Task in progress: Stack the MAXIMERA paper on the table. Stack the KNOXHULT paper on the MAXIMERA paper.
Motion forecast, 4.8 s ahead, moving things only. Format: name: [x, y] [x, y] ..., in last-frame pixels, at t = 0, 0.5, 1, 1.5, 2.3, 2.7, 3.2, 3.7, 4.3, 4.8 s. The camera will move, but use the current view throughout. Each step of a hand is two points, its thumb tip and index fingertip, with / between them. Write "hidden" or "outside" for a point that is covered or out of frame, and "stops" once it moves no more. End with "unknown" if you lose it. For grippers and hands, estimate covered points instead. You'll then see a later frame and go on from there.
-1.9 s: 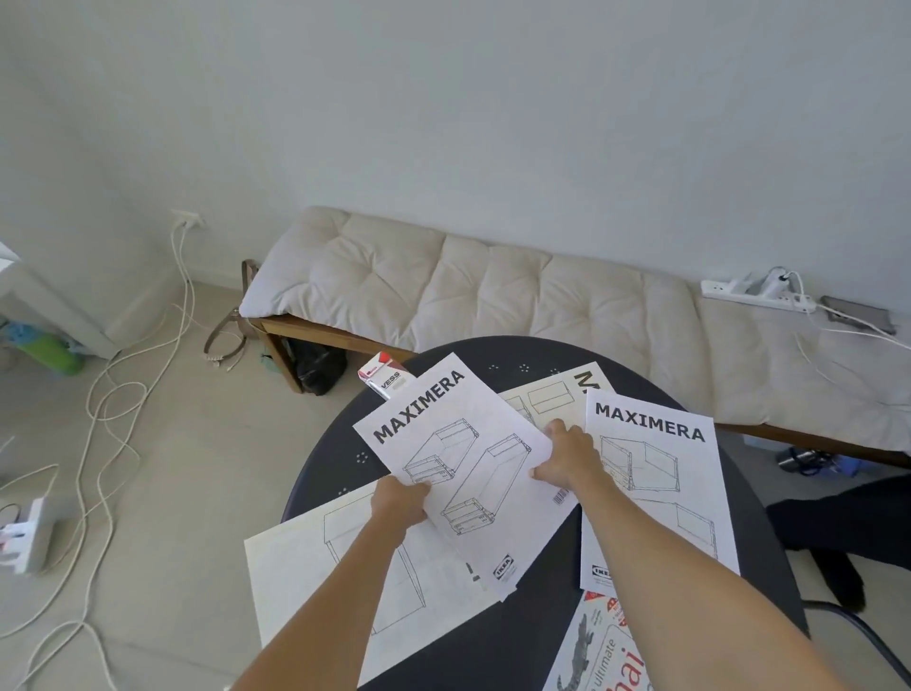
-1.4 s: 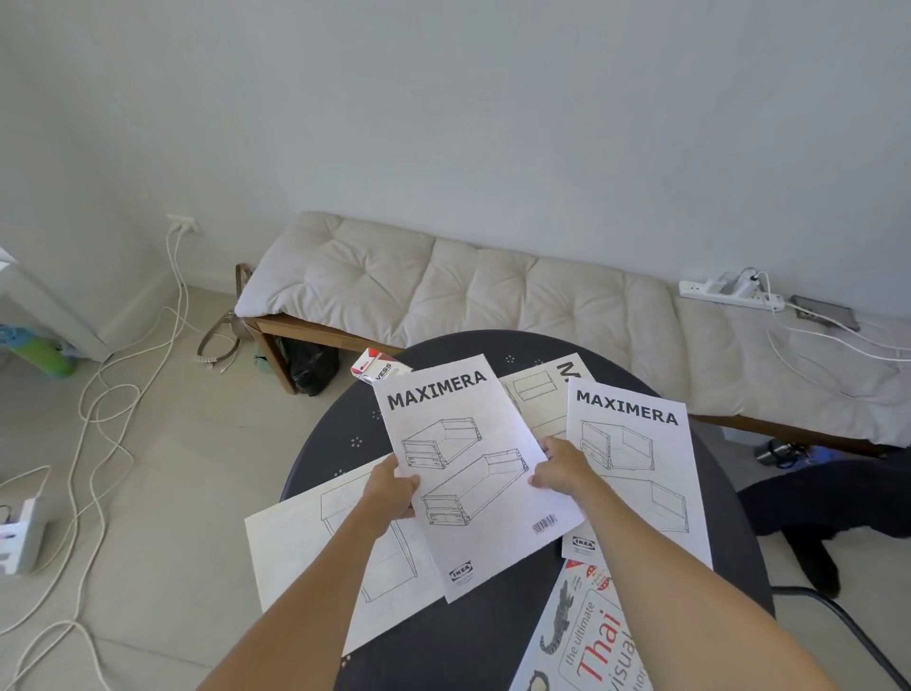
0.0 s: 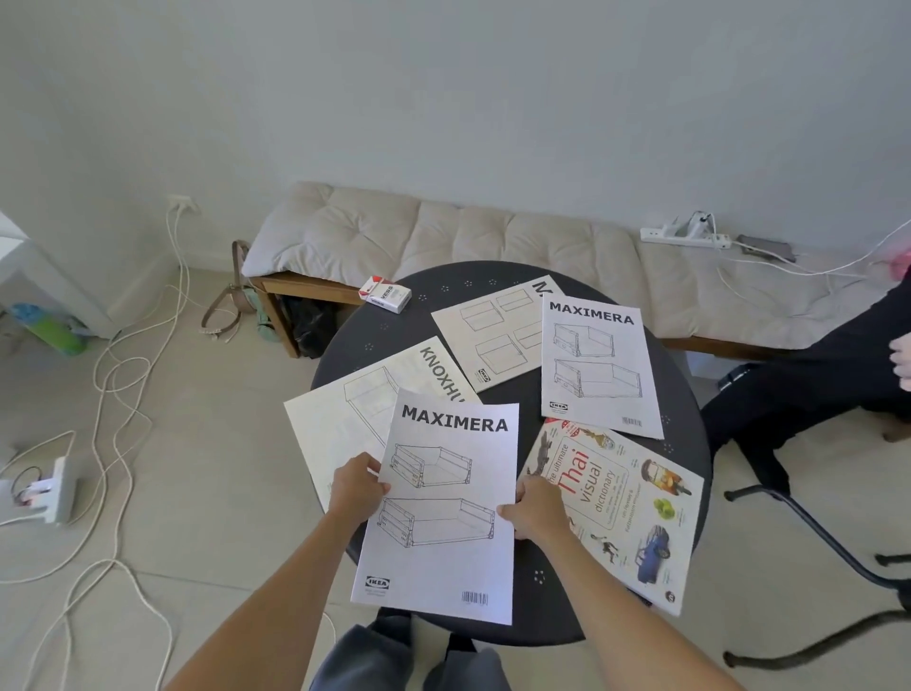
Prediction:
cream KNOXHULT manual: [370, 416] [370, 416] [370, 416] [373, 411] [372, 364] [360, 299] [397, 368] [431, 477] [424, 492] [417, 481]
left hand: [385, 486]/[381, 477] [376, 491]/[372, 480] [343, 430]/[331, 416] [356, 400]/[339, 374] [333, 331]/[345, 329] [309, 277]/[322, 272] [344, 366]/[353, 354] [373, 478]/[370, 473] [373, 489]/[351, 482] [475, 380]/[462, 395]
right hand: [499, 511]/[513, 506] [490, 511]/[507, 507] [471, 458]/[483, 461] [460, 400]/[476, 405] [460, 377]/[473, 380] [448, 312]/[452, 311] [455, 364]/[454, 357] [490, 461]/[489, 457] [475, 465]/[494, 462] [581, 396]/[592, 400]

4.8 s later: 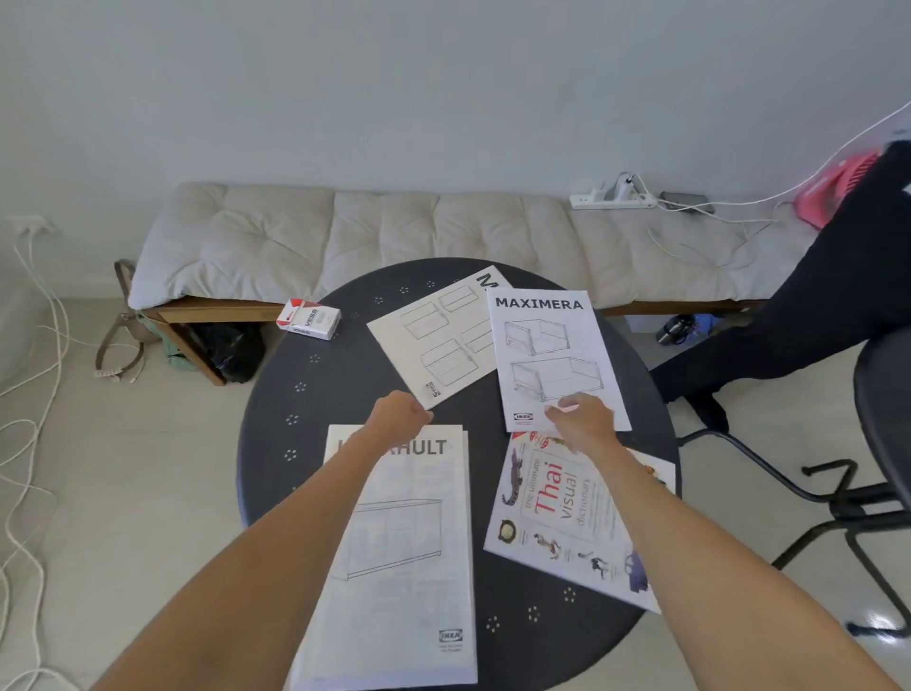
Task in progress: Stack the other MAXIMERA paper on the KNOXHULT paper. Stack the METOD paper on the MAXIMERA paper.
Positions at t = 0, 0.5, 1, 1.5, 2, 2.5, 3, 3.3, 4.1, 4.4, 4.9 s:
white MAXIMERA manual: [552, 358] [554, 358] [550, 349] [472, 383] [403, 516] [403, 536] [403, 542] [395, 550] stops
cream METOD manual: [446, 333] [446, 333] [446, 333] [446, 333] [446, 333] [446, 333] [446, 333] [446, 333] [461, 335] [453, 330] [422, 381]
left hand: [430, 411]/[419, 430] [504, 374]/[499, 383] [507, 367]/[505, 355] [408, 417]/[413, 400] [317, 530]/[320, 529] [320, 548]/[309, 545] [319, 469]/[307, 480] [355, 387]/[348, 374] [404, 323]/[392, 320] [394, 328]/[402, 326] [360, 409]/[370, 399]
right hand: [547, 405]/[557, 404] [602, 388]/[621, 387] [591, 379]/[603, 384] [528, 403]/[527, 393] [457, 529]/[461, 507] [451, 554]/[466, 547] [457, 508]/[469, 504] [470, 421]/[476, 430] [482, 379]/[482, 383] [475, 382]/[479, 380] [463, 419]/[464, 403]

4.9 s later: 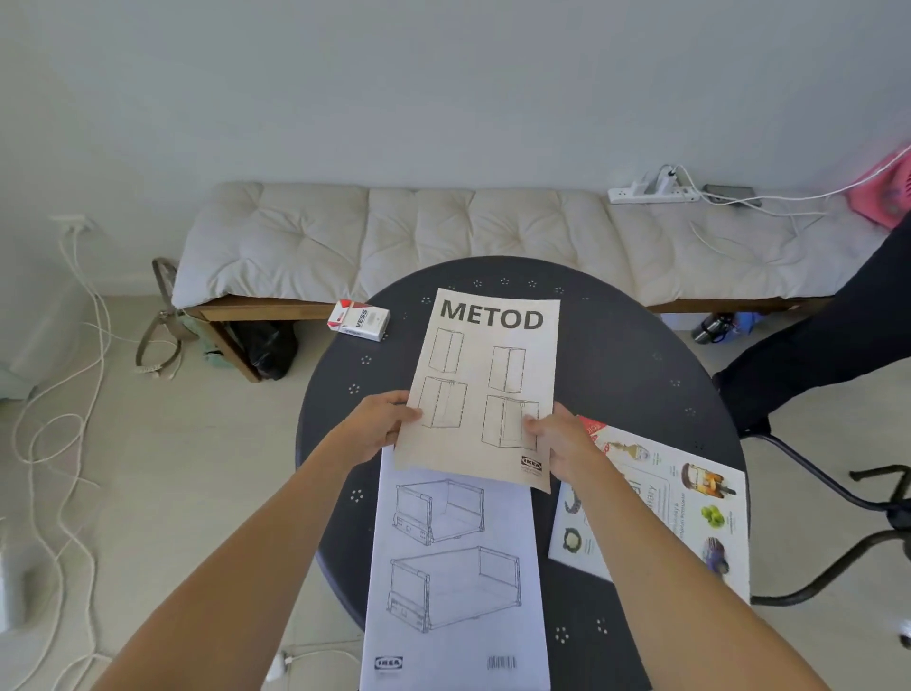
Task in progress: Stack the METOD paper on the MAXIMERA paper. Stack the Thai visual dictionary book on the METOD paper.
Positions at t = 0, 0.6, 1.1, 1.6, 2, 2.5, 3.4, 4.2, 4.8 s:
cream METOD manual: [480, 385] [450, 529] [453, 552] [452, 562] stops
Thai visual dictionary book: [655, 506] [655, 506] [655, 506] [650, 516] [647, 513] [640, 514] [583, 495] [461, 486] [457, 506]
left hand: [419, 414]/[427, 403] [385, 539]/[390, 528] [390, 567]/[377, 560] [450, 492]/[440, 479] [601, 449]/[590, 429] [613, 463]/[596, 420] [546, 440]/[550, 436] [313, 453]/[378, 465] [392, 517]/[384, 475]
right hand: [523, 425]/[522, 407] [505, 564]/[506, 542] [506, 575]/[521, 575] [603, 559]/[609, 574] [645, 578]/[646, 582] [654, 575]/[656, 585] [687, 531]/[670, 526] [541, 541]/[532, 496] [534, 568]/[528, 527]

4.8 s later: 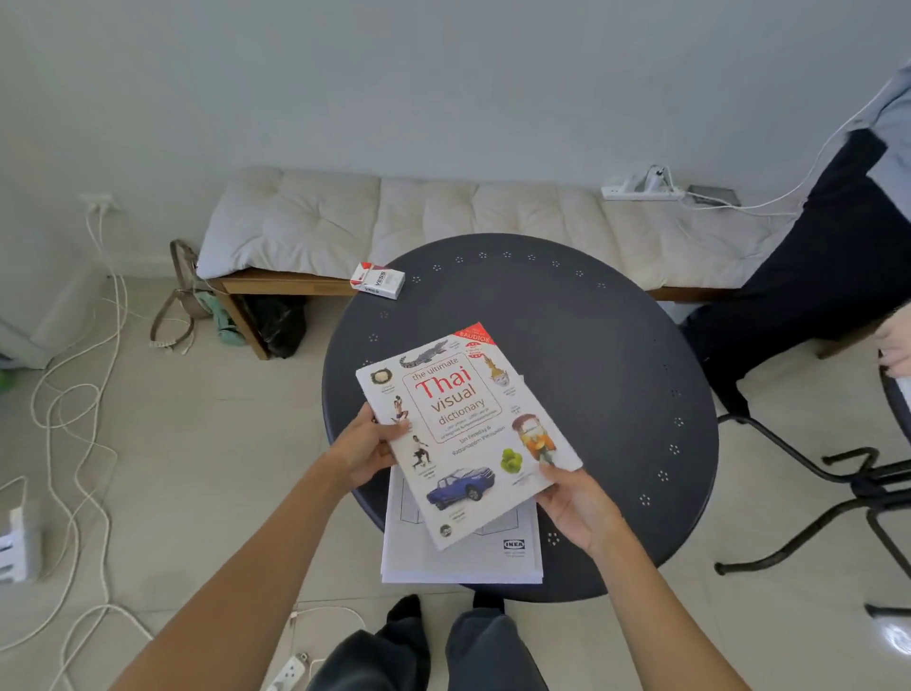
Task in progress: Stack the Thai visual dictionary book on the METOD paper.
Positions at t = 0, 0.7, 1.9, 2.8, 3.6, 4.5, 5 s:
cream METOD manual: [477, 556] [477, 556] [472, 363] [522, 320] [516, 284] [468, 250] [459, 235]
Thai visual dictionary book: [465, 429] [464, 479] [470, 471] [516, 368] [513, 351] [467, 316] [461, 296]
left hand: [412, 429]/[403, 398] [418, 444]/[408, 439] [424, 450]/[406, 447] [446, 370]/[442, 339] [438, 370]/[441, 343] [419, 317]/[414, 325] [417, 313]/[404, 304]
right hand: [532, 468]/[527, 442] [515, 516]/[530, 518] [504, 484]/[508, 471] [554, 388]/[565, 364] [557, 382]/[558, 357] [512, 333]/[514, 334] [505, 310]/[514, 316]

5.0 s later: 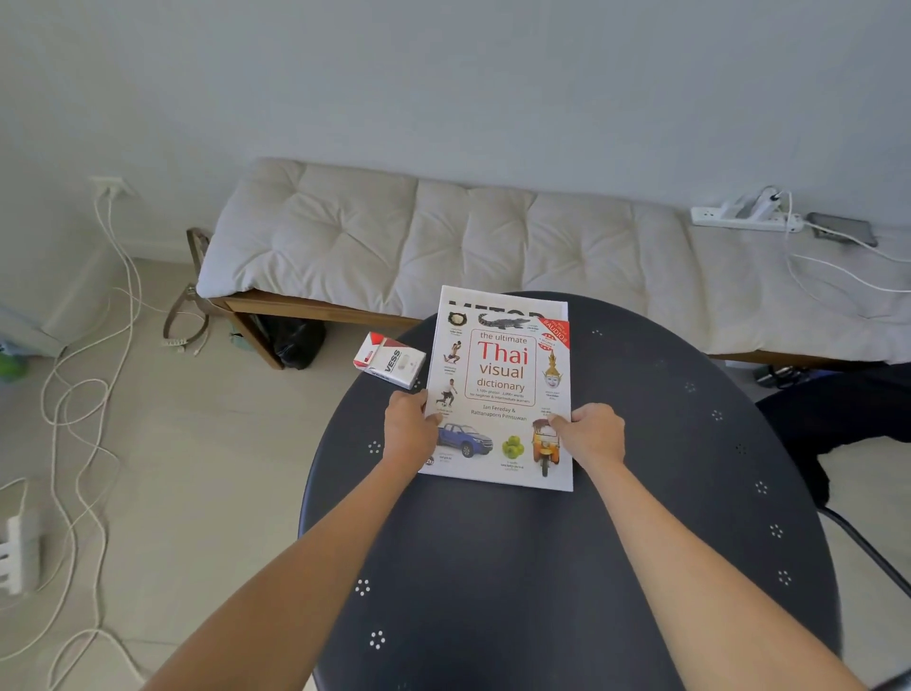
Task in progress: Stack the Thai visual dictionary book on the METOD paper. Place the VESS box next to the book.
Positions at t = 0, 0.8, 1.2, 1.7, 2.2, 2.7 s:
small red and white VESS box: [389, 360] [389, 360] [385, 360] [494, 347] [610, 407] [602, 388]
left hand: [436, 411]/[422, 390] [375, 470]/[362, 428] [374, 471]/[362, 429] [392, 449]/[381, 410] [401, 429]/[392, 393] [401, 429]/[392, 394]
right hand: [554, 416]/[565, 435] [409, 393]/[426, 349] [395, 385]/[407, 340] [486, 372]/[519, 346] [589, 425]/[632, 415] [578, 407]/[624, 395]

